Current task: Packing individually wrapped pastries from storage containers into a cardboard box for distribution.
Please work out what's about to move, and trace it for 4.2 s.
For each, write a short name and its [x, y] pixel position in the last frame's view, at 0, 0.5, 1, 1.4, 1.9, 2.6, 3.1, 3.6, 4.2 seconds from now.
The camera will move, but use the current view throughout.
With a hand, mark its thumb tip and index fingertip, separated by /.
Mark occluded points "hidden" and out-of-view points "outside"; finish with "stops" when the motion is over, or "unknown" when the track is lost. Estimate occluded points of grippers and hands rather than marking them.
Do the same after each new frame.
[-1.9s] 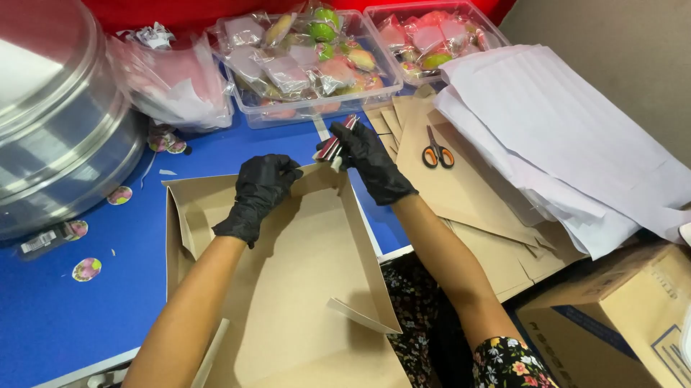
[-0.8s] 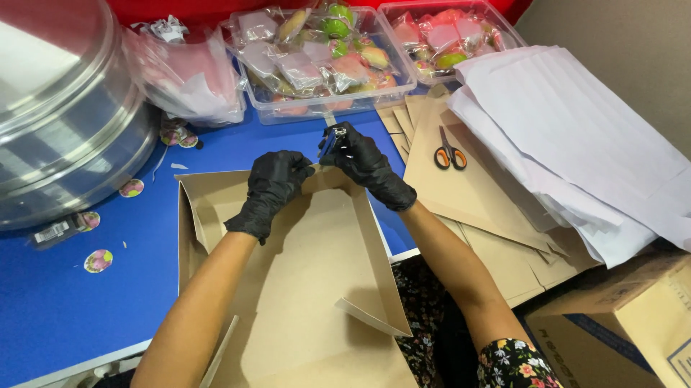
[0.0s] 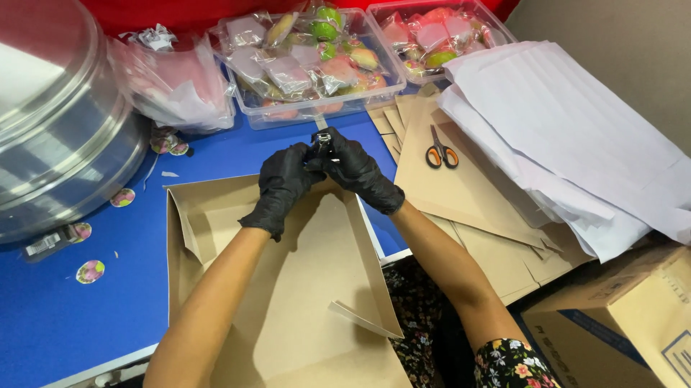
brown cardboard box: [285, 295] [284, 294] [282, 295] [284, 293] [271, 278] [254, 273] [296, 275] [253, 263] [244, 263]
small metal stapler: [322, 148] [321, 148] [319, 145] [329, 140] [373, 166] [343, 197] [338, 162] [365, 164] [315, 170]
left hand: [325, 174]/[309, 159] [324, 171]/[309, 166] [311, 174]/[307, 161] [312, 174]/[311, 158] [275, 157]/[273, 138] [339, 224]/[333, 221] [276, 173]/[270, 157] [282, 151]/[271, 148] [289, 158]/[293, 153]
right hand: [315, 159]/[312, 140] [312, 158]/[315, 137] [310, 160]/[312, 145] [315, 152]/[319, 132] [355, 174]/[361, 190] [345, 215]/[343, 199] [324, 171]/[328, 155] [349, 184]/[362, 152] [317, 186]/[323, 180]

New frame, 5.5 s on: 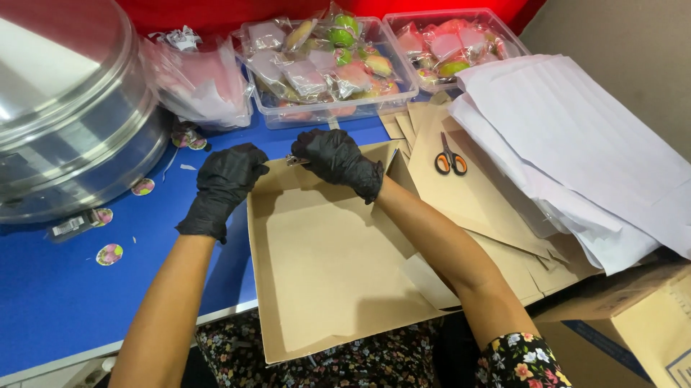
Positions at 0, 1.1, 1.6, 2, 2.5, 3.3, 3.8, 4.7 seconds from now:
small metal stapler: [298, 161] [302, 135] [291, 145] [291, 143] [287, 143] [286, 141] [287, 141] [305, 137]
left hand: [265, 164]/[262, 162] [279, 164]/[273, 158] [286, 174]/[281, 158] [272, 168]/[272, 156] [269, 166]/[270, 157] [294, 175]/[277, 150] [294, 176]/[279, 157] [270, 173]/[270, 155]
right hand: [299, 160]/[296, 152] [286, 148]/[290, 119] [282, 157]/[279, 146] [278, 154]/[281, 146] [276, 153]/[278, 144] [279, 154]/[281, 146] [278, 153]/[281, 147] [290, 148]/[294, 133]

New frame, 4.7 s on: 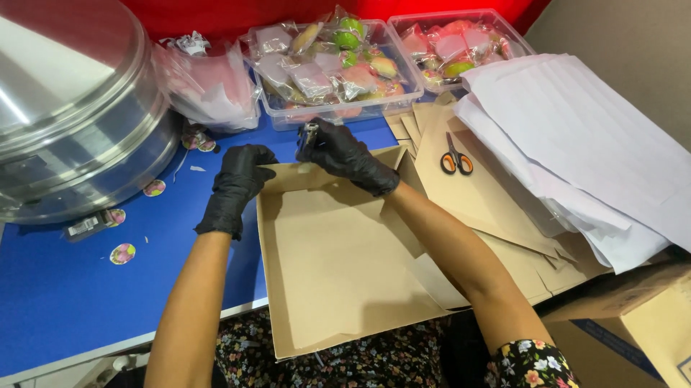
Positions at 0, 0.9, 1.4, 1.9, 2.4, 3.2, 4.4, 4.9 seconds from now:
brown cardboard box: [345, 252] [332, 250] [330, 254] [333, 258] [304, 273] [303, 271] [283, 279] [286, 278]
small metal stapler: [308, 139] [405, 129] [401, 136] [419, 135] [411, 170] [407, 157] [355, 165] [354, 169]
left hand: [275, 175]/[274, 157] [363, 167]/[365, 173] [358, 162]/[350, 150] [370, 141]/[372, 141] [347, 169]/[351, 162] [320, 160]/[322, 153] [324, 175]/[321, 169] [305, 185]/[309, 165]
right hand: [293, 150]/[297, 135] [392, 124]/[405, 127] [388, 127]/[399, 128] [419, 131]/[418, 132] [390, 187]/[392, 167] [393, 169]/[404, 167] [341, 173]/[343, 164] [354, 178]/[350, 165]

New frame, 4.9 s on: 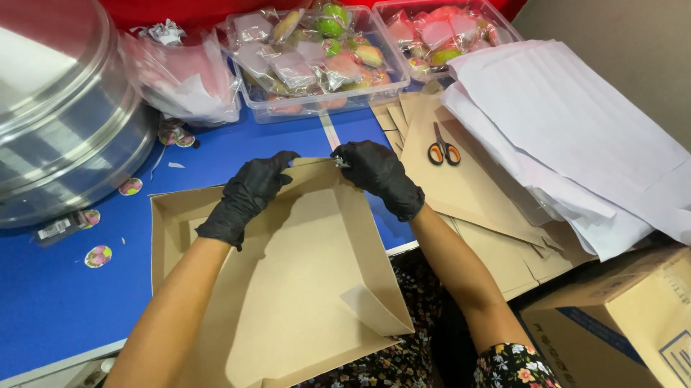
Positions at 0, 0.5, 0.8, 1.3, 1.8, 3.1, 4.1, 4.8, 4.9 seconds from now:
small metal stapler: [341, 162] [378, 164] [383, 165] [339, 169] [344, 171] [366, 132] [340, 149] [328, 152] [328, 151]
left hand: [292, 180]/[296, 159] [269, 158]/[268, 146] [256, 156]/[256, 146] [302, 164]/[305, 160] [312, 176]/[311, 167] [319, 171]/[311, 151] [318, 172]/[308, 153] [318, 177]/[308, 140] [321, 175]/[309, 131]
right hand: [342, 171]/[337, 158] [362, 177]/[369, 172] [355, 172]/[356, 165] [341, 176]/[342, 164] [333, 167]/[333, 165] [368, 129]/[364, 125] [324, 165]/[326, 143] [321, 165]/[317, 149] [319, 165]/[318, 153]

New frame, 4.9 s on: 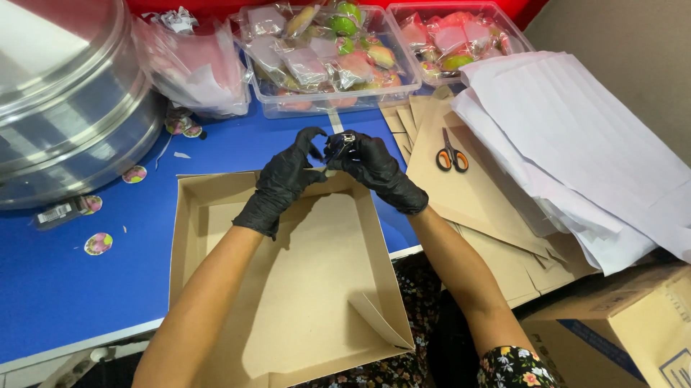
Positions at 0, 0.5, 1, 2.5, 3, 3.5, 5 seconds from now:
brown cardboard box: [286, 275] [285, 275] [285, 276] [274, 257] [261, 247] [312, 266] [313, 269]
small metal stapler: [339, 149] [339, 150] [341, 151] [421, 161] [387, 196] [344, 147] [341, 181]
left hand: [329, 173]/[320, 128] [336, 176]/[323, 134] [338, 177]/[327, 142] [204, 143]/[201, 117] [361, 204]/[370, 203] [308, 155]/[316, 132] [243, 155]/[229, 157]
right hand: [329, 163]/[329, 150] [327, 161]/[327, 149] [325, 160]/[327, 154] [394, 163]/[414, 164] [358, 215]/[364, 194] [344, 164]/[342, 149] [347, 192]/[335, 174]

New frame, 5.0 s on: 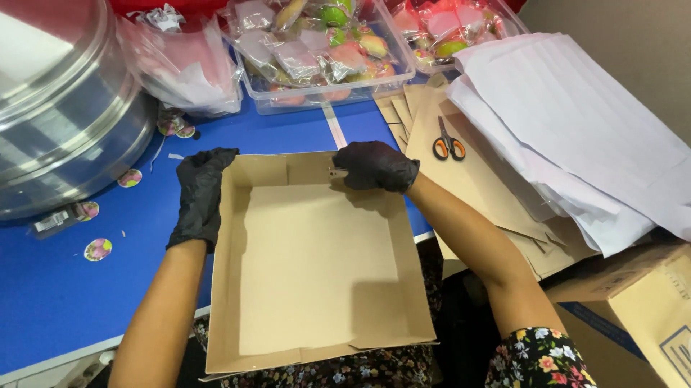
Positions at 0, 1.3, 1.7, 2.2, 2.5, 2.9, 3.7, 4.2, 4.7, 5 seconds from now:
brown cardboard box: [315, 261] [341, 259] [343, 259] [345, 258] [344, 258] [341, 259] [340, 257] [341, 257] [327, 240] [321, 222]
small metal stapler: [339, 172] [307, 125] [289, 129] [271, 139] [271, 137] [268, 137] [267, 134] [271, 133] [389, 96] [418, 146]
left hand: [239, 151]/[225, 154] [261, 155]/[251, 147] [254, 160]/[243, 144] [258, 158]/[247, 144] [263, 155]/[250, 135] [274, 168]/[261, 136] [276, 167]/[261, 141] [242, 188]/[239, 144] [226, 183]/[226, 145] [223, 172]/[213, 135]
right hand: [346, 183]/[333, 166] [315, 97]/[306, 95] [264, 144]/[272, 129] [256, 157]/[262, 144] [256, 154]/[262, 146] [251, 146]/[256, 136] [243, 153]/[252, 140] [253, 150]/[264, 144] [369, 107]/[377, 102] [408, 160]/[424, 155]

